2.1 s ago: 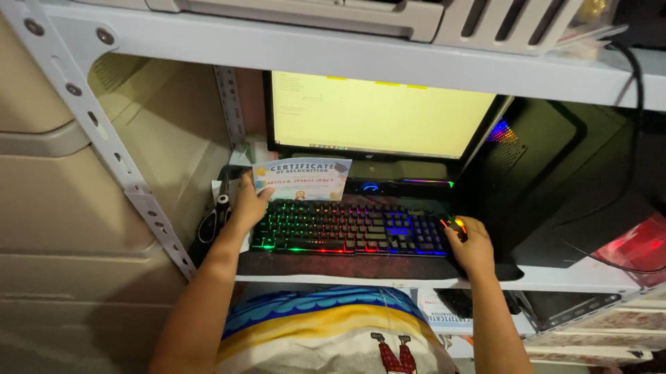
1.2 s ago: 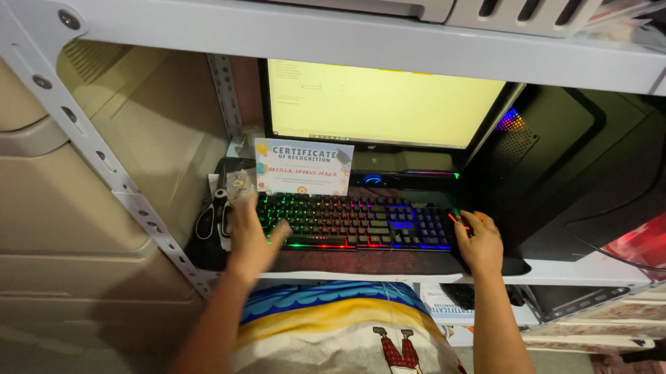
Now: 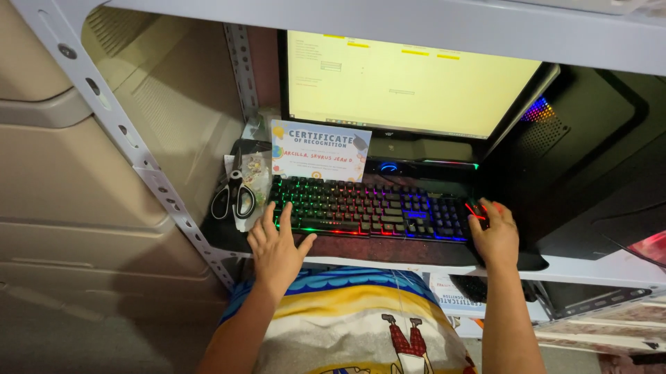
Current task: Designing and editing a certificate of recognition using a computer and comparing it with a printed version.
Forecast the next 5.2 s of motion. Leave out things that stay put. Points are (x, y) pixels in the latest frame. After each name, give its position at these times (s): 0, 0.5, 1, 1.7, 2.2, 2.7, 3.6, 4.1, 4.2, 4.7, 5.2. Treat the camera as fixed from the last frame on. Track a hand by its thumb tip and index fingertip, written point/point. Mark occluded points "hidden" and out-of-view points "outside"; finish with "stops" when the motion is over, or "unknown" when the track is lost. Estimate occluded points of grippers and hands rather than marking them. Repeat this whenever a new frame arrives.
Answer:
right hand: (469, 218)/(481, 200) (469, 219)/(480, 203) (469, 219)/(479, 202) (469, 218)/(473, 215) (469, 221)/(481, 205) stops

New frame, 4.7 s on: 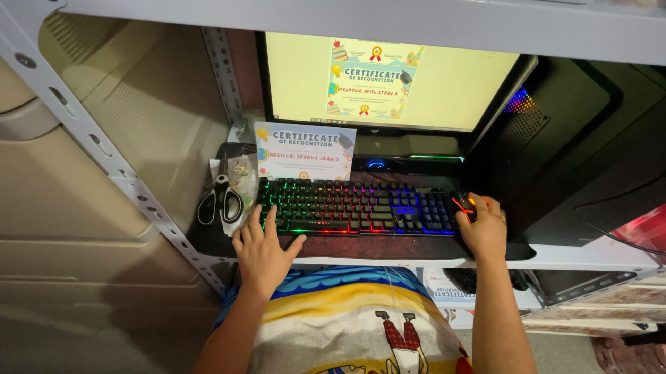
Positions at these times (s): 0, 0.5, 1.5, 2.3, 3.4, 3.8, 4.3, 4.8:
printed certificate: (305, 153) (305, 153) (302, 153) (288, 150) stops
left hand: (303, 237)/(273, 208) (303, 237)/(273, 209) (266, 170)/(248, 146) (312, 253)/(269, 200) (302, 238)/(269, 206) stops
right hand: (457, 213)/(469, 195) (458, 213)/(468, 194) (458, 213)/(471, 196) (453, 208)/(462, 191) (447, 211)/(454, 192) stops

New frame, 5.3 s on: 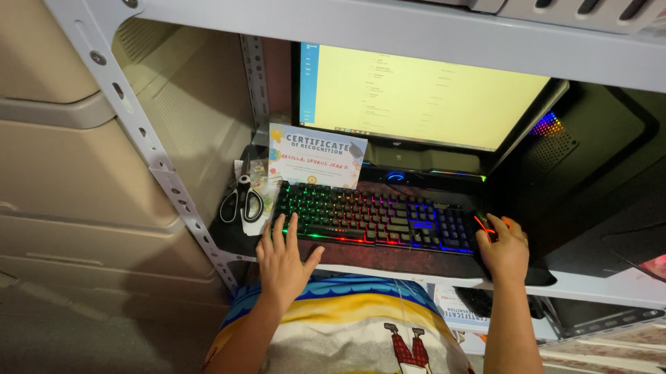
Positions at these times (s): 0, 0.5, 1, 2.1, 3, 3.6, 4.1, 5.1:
left hand: (323, 248)/(294, 214) (323, 247)/(295, 213) (323, 249)/(296, 221) stops

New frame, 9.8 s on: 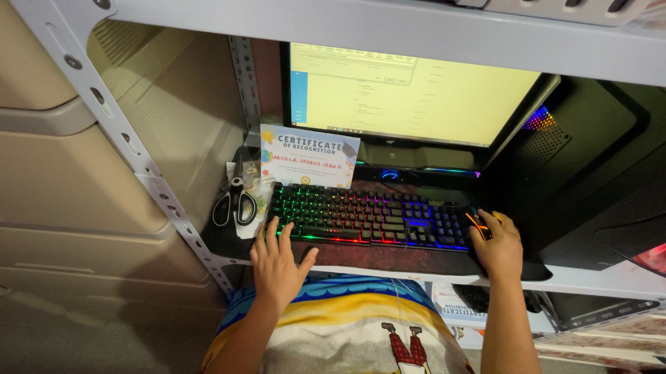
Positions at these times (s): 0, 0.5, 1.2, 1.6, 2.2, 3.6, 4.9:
left hand: (317, 249)/(290, 225) (317, 248)/(290, 224) (316, 248)/(290, 224) (316, 249)/(290, 224) (315, 248)/(289, 224) (317, 250)/(287, 221) (320, 238)/(295, 194)
right hand: (471, 229)/(480, 210) (469, 229)/(478, 210) (472, 228)/(480, 211) (471, 228)/(480, 211) (472, 228)/(480, 211) (376, 213)/(393, 200) (371, 211)/(389, 204)

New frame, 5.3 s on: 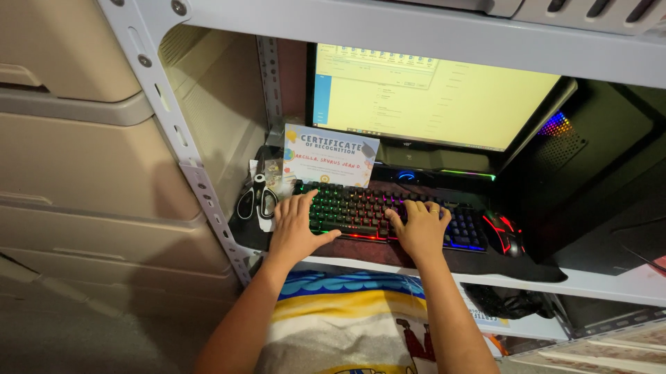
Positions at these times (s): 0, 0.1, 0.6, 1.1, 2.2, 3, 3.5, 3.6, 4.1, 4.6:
left hand: (338, 235)/(316, 191) (338, 234)/(316, 191) (339, 233)/(320, 194) (340, 236)/(326, 214) (347, 237)/(332, 208) (346, 234)/(332, 213) (345, 233)/(327, 206) (347, 233)/(328, 202) (346, 236)/(329, 189) (343, 237)/(330, 194)
right hand: (388, 211)/(405, 204) (387, 211)/(405, 204) (389, 213)/(404, 202) (406, 221)/(405, 221) (377, 227)/(376, 211) (377, 219)/(371, 207) (353, 216)/(345, 201) (349, 214)/(342, 201) (355, 250)/(372, 213) (359, 238)/(382, 206)

